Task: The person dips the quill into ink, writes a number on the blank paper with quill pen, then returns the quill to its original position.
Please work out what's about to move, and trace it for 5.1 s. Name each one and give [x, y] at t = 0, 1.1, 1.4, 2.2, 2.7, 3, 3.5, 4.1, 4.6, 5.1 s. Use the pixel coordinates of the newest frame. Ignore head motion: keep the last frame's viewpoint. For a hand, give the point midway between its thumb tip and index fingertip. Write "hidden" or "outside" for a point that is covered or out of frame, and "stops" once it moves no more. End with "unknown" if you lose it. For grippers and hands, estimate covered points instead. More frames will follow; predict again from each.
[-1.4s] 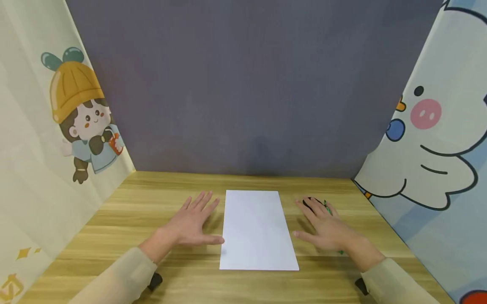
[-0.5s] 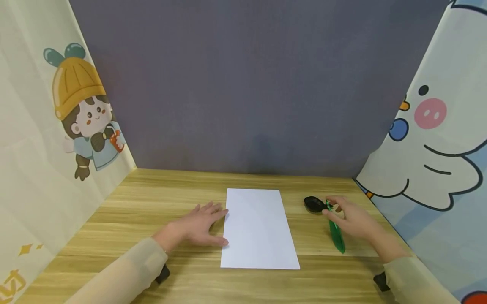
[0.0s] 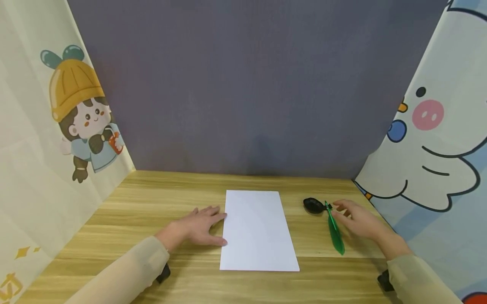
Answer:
green feather quill pen: [334, 228] [334, 229] [335, 228] [338, 202] [345, 186] [347, 186] [342, 186] [338, 187] [337, 187] [339, 183]
right hand: [335, 210] [333, 217] [335, 217] [336, 207] [336, 198] [334, 197] [331, 198] [327, 201] [327, 201] [325, 194]

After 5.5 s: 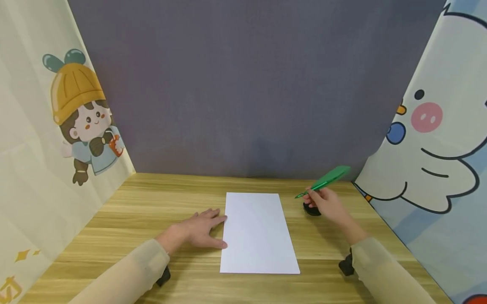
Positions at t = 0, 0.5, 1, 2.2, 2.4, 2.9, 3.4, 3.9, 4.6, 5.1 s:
green feather quill pen: [323, 182] [301, 178] [287, 178] [280, 178] stops
right hand: [311, 191] [289, 189] [277, 189] [272, 189] stops

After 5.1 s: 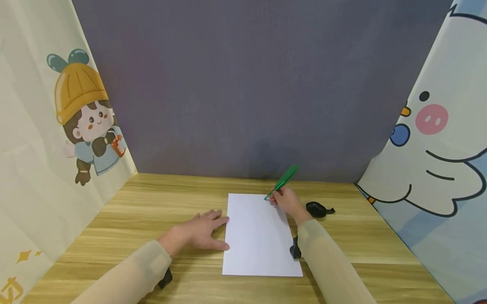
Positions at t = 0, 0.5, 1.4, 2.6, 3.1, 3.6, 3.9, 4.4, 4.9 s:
green feather quill pen: [282, 182] [282, 183] [279, 183] [271, 184] [269, 186] [267, 187] [266, 187] [262, 188] [259, 191]
right hand: [275, 192] [274, 193] [271, 194] [265, 196] [262, 198] [261, 199] [260, 201] [255, 203] [252, 205]

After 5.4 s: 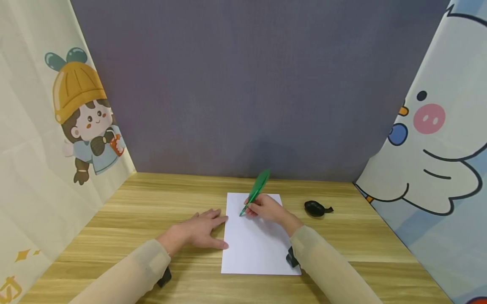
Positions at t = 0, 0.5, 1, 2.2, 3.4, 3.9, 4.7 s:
green feather quill pen: [256, 192] [253, 194] [253, 196] [252, 204] [257, 212] [259, 216] [267, 220]
right hand: [249, 207] [247, 211] [246, 214] [246, 223] [251, 233] [255, 236] [263, 240]

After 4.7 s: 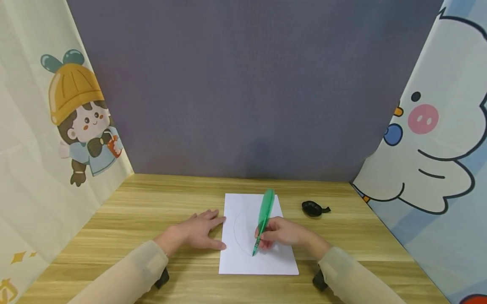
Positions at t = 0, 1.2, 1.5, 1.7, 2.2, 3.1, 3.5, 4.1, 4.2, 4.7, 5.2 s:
green feather quill pen: [264, 220] [280, 222] [283, 220] [286, 220] [289, 216] [290, 211] [291, 207] [292, 202] [293, 201] [293, 199] [292, 197]
right hand: [261, 241] [278, 242] [282, 240] [285, 239] [287, 235] [289, 230] [290, 225] [290, 220] [289, 219] [289, 216] [288, 212]

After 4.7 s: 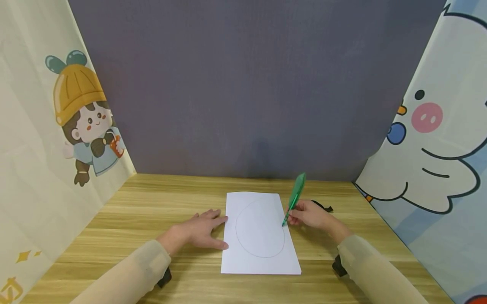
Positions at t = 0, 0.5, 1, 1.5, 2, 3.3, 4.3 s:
green feather quill pen: [294, 198] [294, 196] [292, 195] [288, 193] [280, 193] [269, 193] [259, 195]
right hand: [291, 216] [289, 212] [287, 209] [281, 208] [275, 208] [263, 208] [253, 211]

